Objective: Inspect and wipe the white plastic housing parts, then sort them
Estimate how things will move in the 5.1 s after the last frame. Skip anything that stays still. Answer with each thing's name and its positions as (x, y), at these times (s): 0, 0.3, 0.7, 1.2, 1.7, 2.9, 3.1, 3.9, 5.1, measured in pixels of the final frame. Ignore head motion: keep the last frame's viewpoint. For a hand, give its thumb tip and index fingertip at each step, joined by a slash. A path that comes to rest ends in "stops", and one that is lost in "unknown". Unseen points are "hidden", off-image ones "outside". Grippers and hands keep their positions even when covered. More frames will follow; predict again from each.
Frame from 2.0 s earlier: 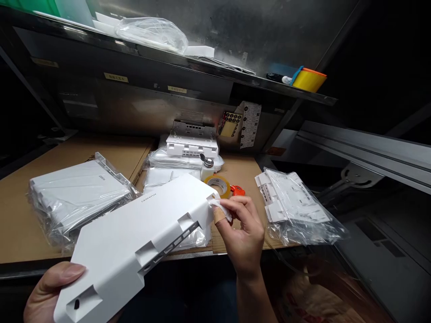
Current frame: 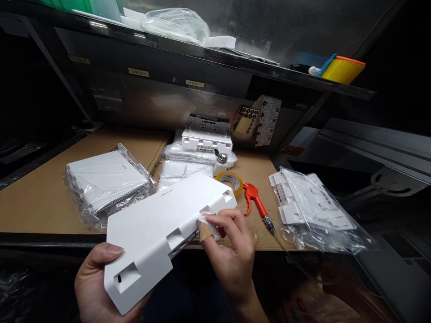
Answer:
white plastic router housing: hidden hidden hidden (167, 226) (177, 225) (166, 226) (178, 225) hidden (183, 228)
small white wiping cloth: (208, 223) (180, 242) (229, 219) (170, 240) (206, 221) (215, 220) (219, 227) (137, 273) (248, 205)
right hand: (207, 224)/(205, 218) (184, 245)/(181, 239) (229, 226)/(231, 223) (176, 246)/(169, 241) (209, 230)/(207, 223) (214, 228)/(215, 222) (217, 235)/(218, 229) (148, 277)/(137, 276) (248, 204)/(244, 202)

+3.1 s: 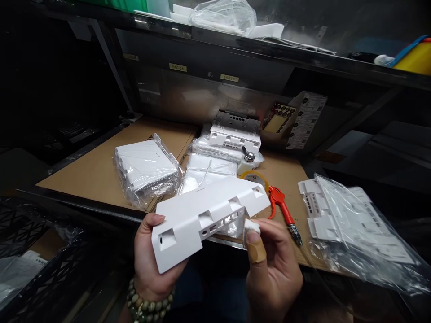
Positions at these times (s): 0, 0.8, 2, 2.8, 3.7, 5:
white plastic router housing: (205, 215) hidden (211, 220) (218, 227) (219, 213) (209, 193)
small white wiping cloth: (252, 226) (175, 251) (278, 209) (286, 214) (315, 221) (185, 240)
right hand: (248, 234)/(251, 228) (183, 258)/(176, 254) (280, 208)/(272, 205) (293, 213)/(281, 209) (315, 225)/(313, 219) (196, 242)/(192, 233)

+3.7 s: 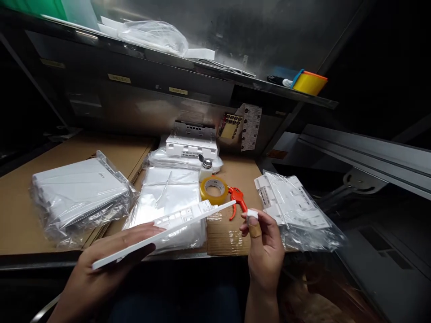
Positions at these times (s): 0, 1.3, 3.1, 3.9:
white plastic router housing: (162, 230) (156, 209) (152, 247) (163, 246)
small white wiping cloth: (253, 214) (114, 273) (215, 194) (164, 195)
left hand: (151, 245)/(157, 236) (127, 201)/(129, 187) (102, 236)/(124, 220) (155, 231)/(151, 207)
right hand: (252, 218)/(252, 213) (130, 271)/(121, 263) (222, 196)/(218, 190) (169, 204)/(157, 195)

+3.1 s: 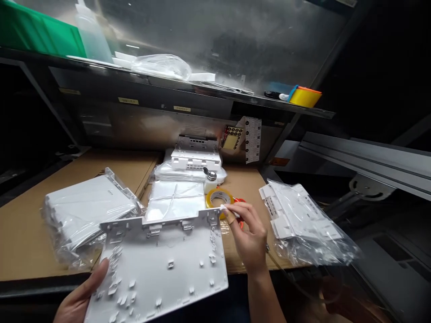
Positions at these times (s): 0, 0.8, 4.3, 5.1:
white plastic router housing: (162, 267) (176, 267) (180, 306) (276, 271)
small white wiping cloth: (224, 209) (177, 215) hidden hidden
clear plastic bag: (175, 201) (175, 201) (175, 201) (182, 224)
left hand: (114, 258)/(134, 239) (168, 251)/(161, 225) (140, 297)/(148, 281) (181, 252)/(173, 241)
right hand: (231, 210)/(227, 205) (181, 223)/(172, 216) (240, 258)/(223, 260) (324, 286)/(303, 269)

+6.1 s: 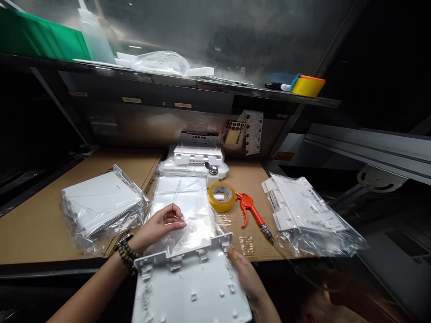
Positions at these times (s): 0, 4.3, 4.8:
white plastic router housing: (191, 287) hidden (101, 202)
white plastic router housing: hidden (422, 173) (151, 245)
clear plastic bag: (181, 212) hidden (102, 205)
right hand: (230, 246)/(215, 248) outside (226, 239)/(219, 220)

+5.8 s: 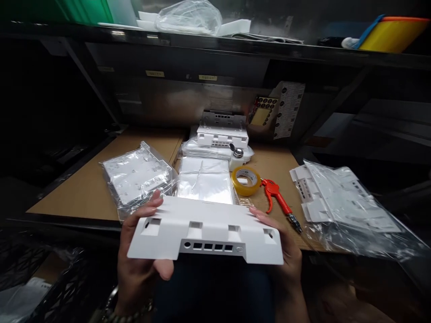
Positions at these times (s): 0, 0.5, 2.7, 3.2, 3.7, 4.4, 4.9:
white plastic router housing: (205, 231) (211, 229) hidden hidden (188, 213) (185, 209) (200, 222)
small white wiping cloth: hidden hidden (221, 207) (189, 233) (195, 226) (173, 248) (270, 202)
left hand: (178, 269)/(155, 210) (177, 228)/(159, 219) unknown
right hand: (259, 237)/(260, 219) (264, 241)/(262, 226) (224, 210)/(222, 205) (197, 237)/(192, 229) (200, 232)/(195, 228) (186, 256)/(179, 251) (273, 201)/(265, 199)

